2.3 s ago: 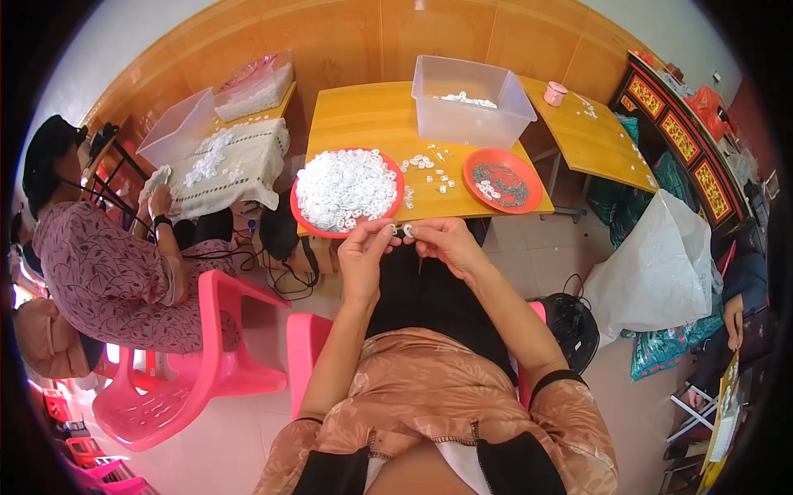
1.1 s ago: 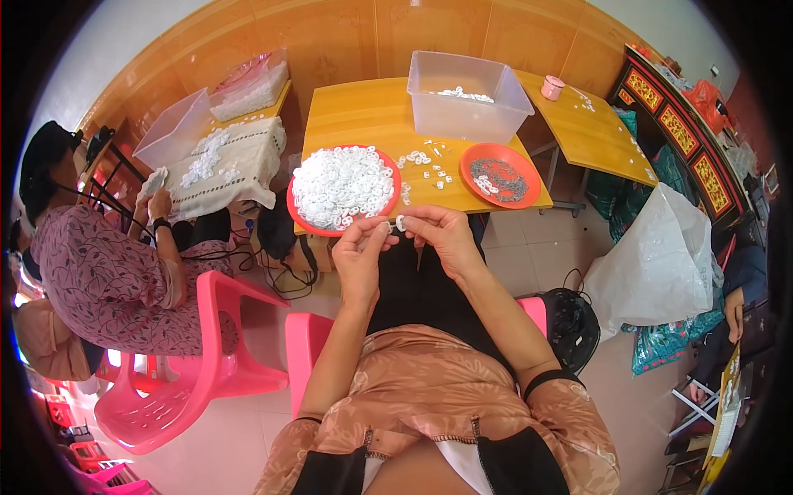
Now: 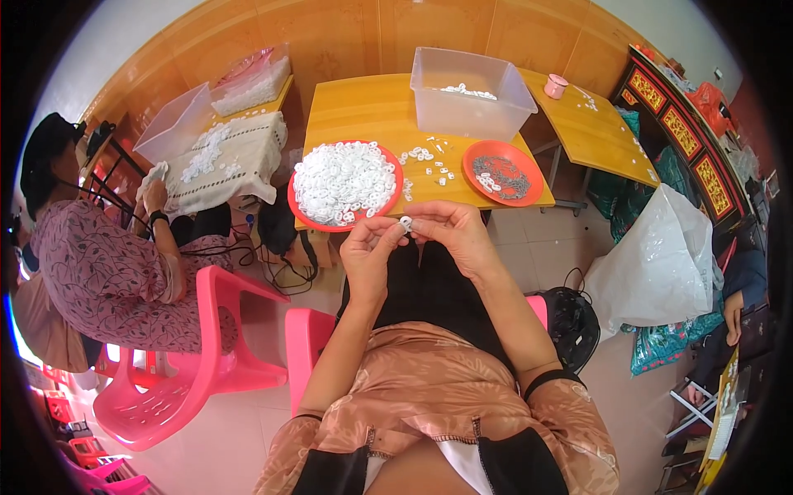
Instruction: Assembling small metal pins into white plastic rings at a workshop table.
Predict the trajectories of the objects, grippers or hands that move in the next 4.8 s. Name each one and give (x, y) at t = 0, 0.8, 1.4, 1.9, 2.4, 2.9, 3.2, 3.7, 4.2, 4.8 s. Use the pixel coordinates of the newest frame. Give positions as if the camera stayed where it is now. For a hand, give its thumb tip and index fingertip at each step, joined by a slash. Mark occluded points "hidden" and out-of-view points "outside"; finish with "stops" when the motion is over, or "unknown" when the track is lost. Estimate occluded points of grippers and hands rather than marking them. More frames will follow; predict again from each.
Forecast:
white plastic ring: (405, 223) (403, 226) (395, 227) (399, 228) (398, 230) (401, 234) (401, 236) (395, 232) (417, 255) hidden
left hand: (401, 226)/(398, 220) (401, 228)/(404, 214) (394, 231)/(405, 214) (395, 228)/(405, 213) (391, 229)/(403, 212) (389, 230)/(412, 217) (388, 230)/(410, 217) (381, 228)/(400, 212) (332, 217)/(346, 203) (350, 215)/(362, 207)
right hand: (419, 224)/(412, 213) (420, 226)/(441, 221) (416, 225)/(424, 221) (412, 227)/(408, 246) (403, 244)/(405, 223) (401, 249)/(409, 225) (399, 248)/(407, 229) (400, 246)/(404, 227) (424, 258)/(438, 265) (456, 182)/(455, 182)

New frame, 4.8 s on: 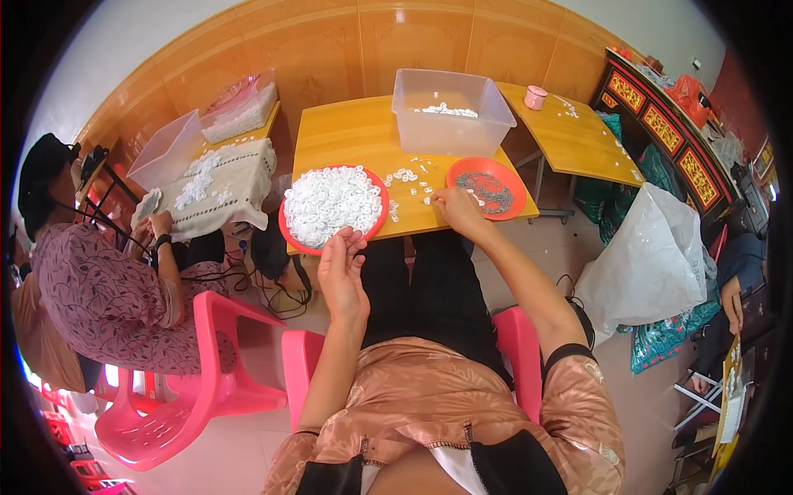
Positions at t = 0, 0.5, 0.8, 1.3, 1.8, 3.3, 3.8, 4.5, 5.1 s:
left hand: (338, 238)/(350, 230) (342, 238)/(354, 231) (347, 238)/(358, 231) (358, 242)/(368, 238) (381, 248)/(379, 236) (383, 251)/(380, 250) (416, 204)/(410, 203) (423, 202)/(419, 196) (419, 180)/(417, 178)
right hand: (440, 200)/(439, 200) (429, 204)/(427, 203) (423, 203)/(423, 204) (421, 203)/(422, 203) (391, 239)/(396, 248) (399, 240)/(403, 239) (485, 194)/(481, 197) (489, 198)/(483, 200) (473, 206)/(469, 210)

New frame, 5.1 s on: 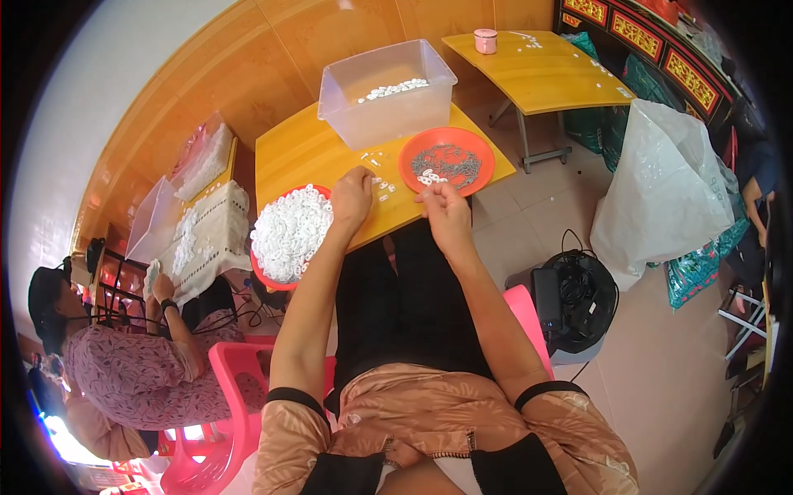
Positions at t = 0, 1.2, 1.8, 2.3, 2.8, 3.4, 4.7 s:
small white plastic insert: hidden hidden (348, 259) (340, 262) (337, 264) stops
small metal pin: hidden hidden (367, 238) (343, 257) (343, 260) (337, 262) (336, 263)
left hand: (373, 177)/(371, 175) (324, 253)/(329, 248) (343, 262)/(343, 251) (338, 264)/(340, 250) (339, 269)/(339, 250) (335, 268)/(334, 254) (334, 267)/(334, 255)
right hand: (429, 190)/(428, 195) (380, 227)/(383, 218) (375, 230)/(374, 234) (351, 256)/(352, 260) (354, 253)/(350, 256) (349, 262)/(346, 261) (346, 262)/(348, 262)

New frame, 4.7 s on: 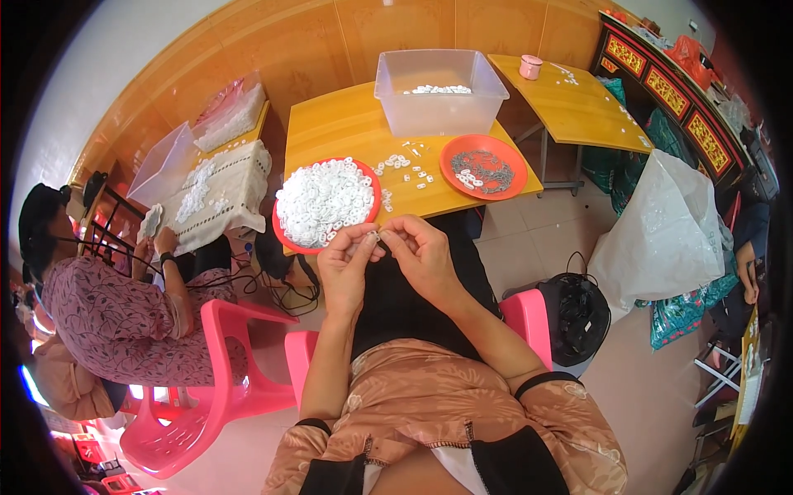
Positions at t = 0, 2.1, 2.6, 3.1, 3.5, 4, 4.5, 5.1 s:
small white plastic insert: (374, 234) (337, 228) (338, 226) (355, 220) (373, 228) (366, 230) (365, 230) (372, 227)
left hand: (375, 237)/(377, 226) (337, 231)/(337, 220) (338, 230)/(339, 220) (352, 225)/(353, 213) (372, 231)/(371, 218) (367, 231)/(362, 215) stops
right hand: (390, 234)/(391, 235) (398, 159)/(399, 160) (395, 160)/(400, 157) (382, 214)/(377, 206) (393, 213)/(385, 203) (390, 219)/(382, 208) (392, 217)/(383, 210) (389, 224)/(382, 211)

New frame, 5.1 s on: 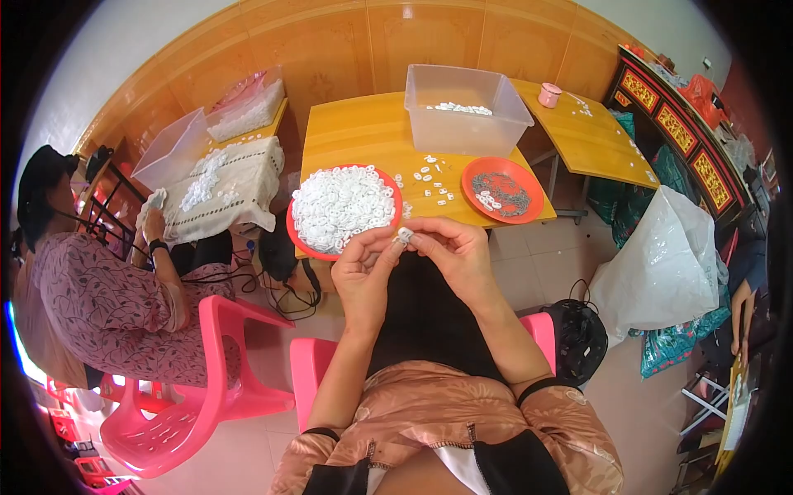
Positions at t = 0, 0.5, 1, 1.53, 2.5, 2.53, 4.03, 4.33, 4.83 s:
white plastic ring: (405, 235) (401, 249) (394, 243) (390, 245) (392, 251) (393, 251) (389, 245) (390, 246) hidden
left hand: (400, 245)/(393, 229) (406, 257)/(412, 233) (397, 249)/(401, 229) (394, 251)/(398, 238) (380, 248)/(404, 231) (380, 248)/(405, 231) (393, 249)/(402, 235) (376, 238)/(368, 206) (333, 225)/(343, 220)
right hand: (419, 238)/(412, 224) (420, 248)/(437, 236) (411, 242)/(403, 255) (410, 246)/(408, 275) (395, 263)/(406, 250) (395, 263)/(406, 250) (408, 245)/(402, 270) (403, 237)/(404, 262) (439, 133)/(442, 141)

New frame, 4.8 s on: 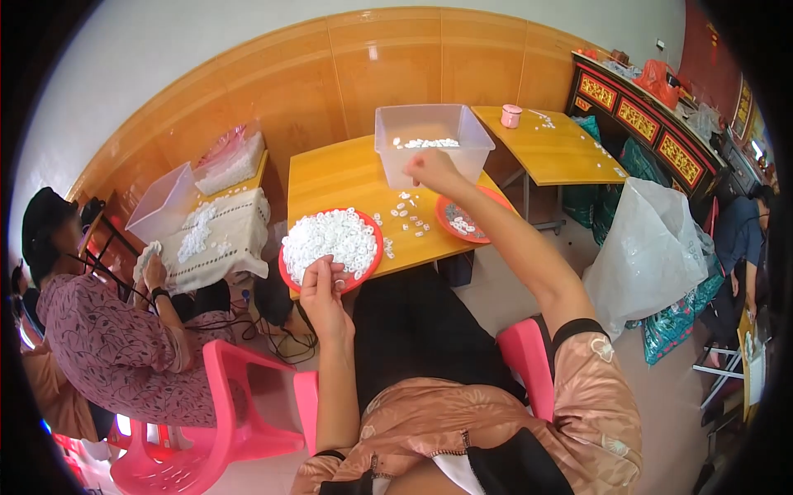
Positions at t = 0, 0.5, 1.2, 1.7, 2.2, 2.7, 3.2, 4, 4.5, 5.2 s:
small white plastic insert: hidden hidden hidden hidden hidden hidden (373, 264) (383, 268) (385, 271) (384, 276)
left hand: (323, 263)/(331, 258) (333, 265)/(340, 262) (347, 268)/(355, 265) (379, 267)/(381, 265) (431, 260)/(421, 240) (419, 265)/(419, 259) (371, 265)/(370, 251) (385, 275)/(382, 257) (387, 278)/(381, 257) (386, 280)/(371, 256)
right hand: (411, 171)/(414, 178) (402, 220)/(401, 221) (395, 221)/(393, 220) (396, 207)/(400, 204) (470, 254)/(466, 253) (446, 247)/(438, 245) (401, 260)/(395, 254) (405, 270)/(397, 254) (405, 272)/(408, 253) (402, 275)/(415, 268)

